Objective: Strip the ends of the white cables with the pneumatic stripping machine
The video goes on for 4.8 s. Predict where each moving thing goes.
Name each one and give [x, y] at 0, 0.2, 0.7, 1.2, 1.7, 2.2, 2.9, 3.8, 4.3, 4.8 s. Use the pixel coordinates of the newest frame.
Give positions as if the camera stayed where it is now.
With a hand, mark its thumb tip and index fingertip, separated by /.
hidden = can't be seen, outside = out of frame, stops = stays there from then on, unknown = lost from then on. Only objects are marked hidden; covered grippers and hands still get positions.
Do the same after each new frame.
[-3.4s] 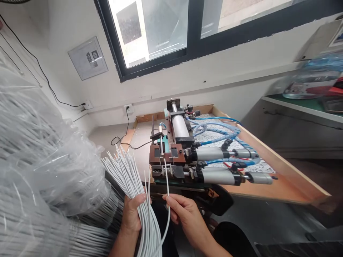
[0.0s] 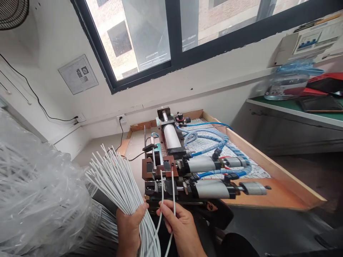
large bundle of white cables: [138, 213] [138, 210] [138, 212] [130, 223] [132, 215] [132, 219] [138, 233] [138, 230] [138, 229] [140, 229]
single white cable: [174, 203] [176, 201] [172, 201] [161, 206] [159, 198] [161, 203] hidden hidden hidden hidden
single white cable: [162, 203] [162, 201] [158, 203] [153, 223] [159, 216] [160, 220] hidden hidden hidden hidden
small bunch of white cables: hidden hidden hidden hidden hidden hidden [151, 210] [161, 212] [168, 211] [168, 211]
left hand: [146, 203]/[142, 199] [145, 202]/[142, 198] [145, 206]/[142, 201] [137, 215]/[135, 212] [141, 209]/[138, 206] [139, 214]/[136, 206] [152, 234]/[147, 221] unknown
right hand: [160, 203]/[157, 207] [161, 200]/[160, 205] [158, 198]/[159, 207] [154, 204]/[149, 219] [157, 193]/[151, 215] [154, 200]/[152, 217] [150, 208]/[146, 216] [151, 211]/[151, 218] [160, 204]/[161, 215] [153, 206]/[154, 217]

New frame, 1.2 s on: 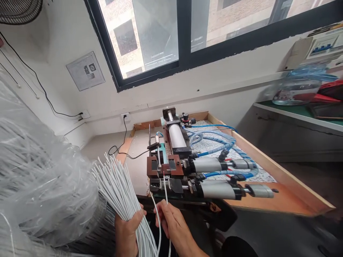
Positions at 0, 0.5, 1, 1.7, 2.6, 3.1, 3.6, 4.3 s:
large bundle of white cables: [135, 217] [138, 209] [137, 212] [144, 226] [144, 224] [143, 223] [146, 223] [145, 218]
single white cable: [167, 202] [165, 194] [167, 199] hidden hidden hidden hidden hidden
single white cable: [159, 218] [165, 212] [166, 215] hidden hidden hidden hidden hidden
small bunch of white cables: hidden hidden hidden [158, 205] [168, 207] [174, 207] [174, 207] [173, 205]
left hand: [142, 209]/[140, 206] [146, 204]/[144, 201] [145, 208]/[141, 201] [158, 227]/[153, 216] unknown
right hand: [160, 200]/[155, 214] [163, 189]/[157, 210] [160, 195]/[157, 212] [157, 203]/[152, 211] [158, 206]/[157, 213] [166, 200]/[167, 211] [160, 201]/[160, 212] [158, 201]/[157, 208]

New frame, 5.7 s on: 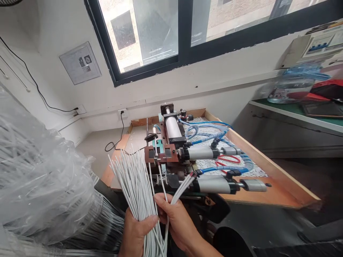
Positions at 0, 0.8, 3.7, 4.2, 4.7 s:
small bunch of white cables: [174, 201] [175, 203] [185, 213] [188, 220] [183, 222]
left hand: [156, 216]/[154, 204] [157, 218]/[155, 206] [151, 219]/[147, 211] [151, 217]/[149, 213] [149, 210]/[147, 199]
right hand: [157, 195]/[158, 206] [159, 198]/[159, 209] [164, 208]/[163, 219] [165, 219]/[170, 234] [169, 219]/[162, 216]

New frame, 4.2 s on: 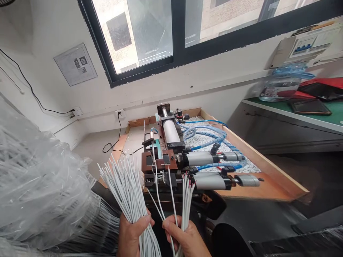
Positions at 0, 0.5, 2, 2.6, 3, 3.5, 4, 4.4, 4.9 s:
large bundle of white cables: [137, 216] [135, 210] [131, 214] [142, 215] [139, 210] [141, 210] [141, 213] [139, 215] [138, 215]
small bunch of white cables: hidden hidden hidden hidden [161, 200] [161, 198] [168, 201] [172, 204] [169, 206]
left hand: [149, 216]/[147, 213] [146, 210]/[145, 199] [140, 212]/[139, 209] [155, 218]/[152, 207] [151, 209]/[146, 202] [155, 211]/[150, 196] [153, 213]/[149, 205] [152, 217]/[149, 209] [152, 214]/[149, 207]
right hand: [162, 218]/[167, 233] [166, 218]/[159, 215] [168, 214]/[167, 230] [163, 209]/[157, 215] [160, 197]/[158, 208] [154, 194]/[152, 204] [160, 195]/[161, 209] [157, 200]/[157, 211] [153, 206]/[152, 213]

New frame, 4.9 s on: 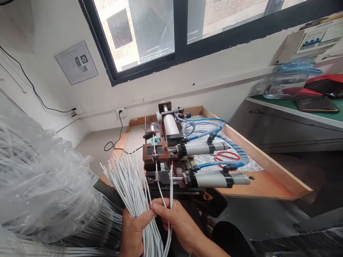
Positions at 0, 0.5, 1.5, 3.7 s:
large bundle of white cables: [139, 211] [137, 202] [139, 199] [136, 212]
small bunch of white cables: [170, 203] [176, 193] [178, 194] hidden
left hand: [153, 210]/[150, 204] [145, 198]/[144, 192] [147, 196]/[145, 191] [148, 207]/[146, 204]
right hand: [154, 203]/[153, 210] [161, 187]/[160, 193] [162, 188]/[162, 200] unknown

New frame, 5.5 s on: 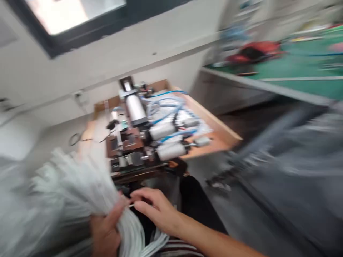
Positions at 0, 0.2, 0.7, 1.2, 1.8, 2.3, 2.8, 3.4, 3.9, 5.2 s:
large bundle of white cables: [110, 207] [104, 212] [84, 203] [94, 200] [101, 207] [101, 209] [94, 203] [100, 203] [98, 214] [98, 202]
single white cable: [130, 206] [127, 209] [129, 189] [123, 180] hidden hidden hidden hidden hidden hidden
single white cable: hidden hidden hidden hidden hidden [113, 187] [123, 179] [123, 181] [138, 197] hidden
single white cable: hidden hidden hidden hidden hidden hidden hidden [110, 184] [124, 193] hidden
left hand: [128, 201]/[131, 208] [115, 198]/[112, 195] [95, 193]/[92, 191] [102, 192]/[100, 190] [110, 200]/[108, 198] [113, 202]/[111, 195] [103, 193]/[104, 188] [115, 197]/[110, 184] [110, 205]/[109, 202] [110, 194]/[109, 190]
right hand: [136, 201]/[129, 201] [129, 210]/[126, 218] [128, 193]/[127, 201] [121, 175]/[118, 179] [135, 199]/[136, 203] [113, 195]/[114, 199] [122, 174]/[122, 181] [114, 175]/[115, 185] [123, 193]/[127, 201] [120, 179]/[118, 186]

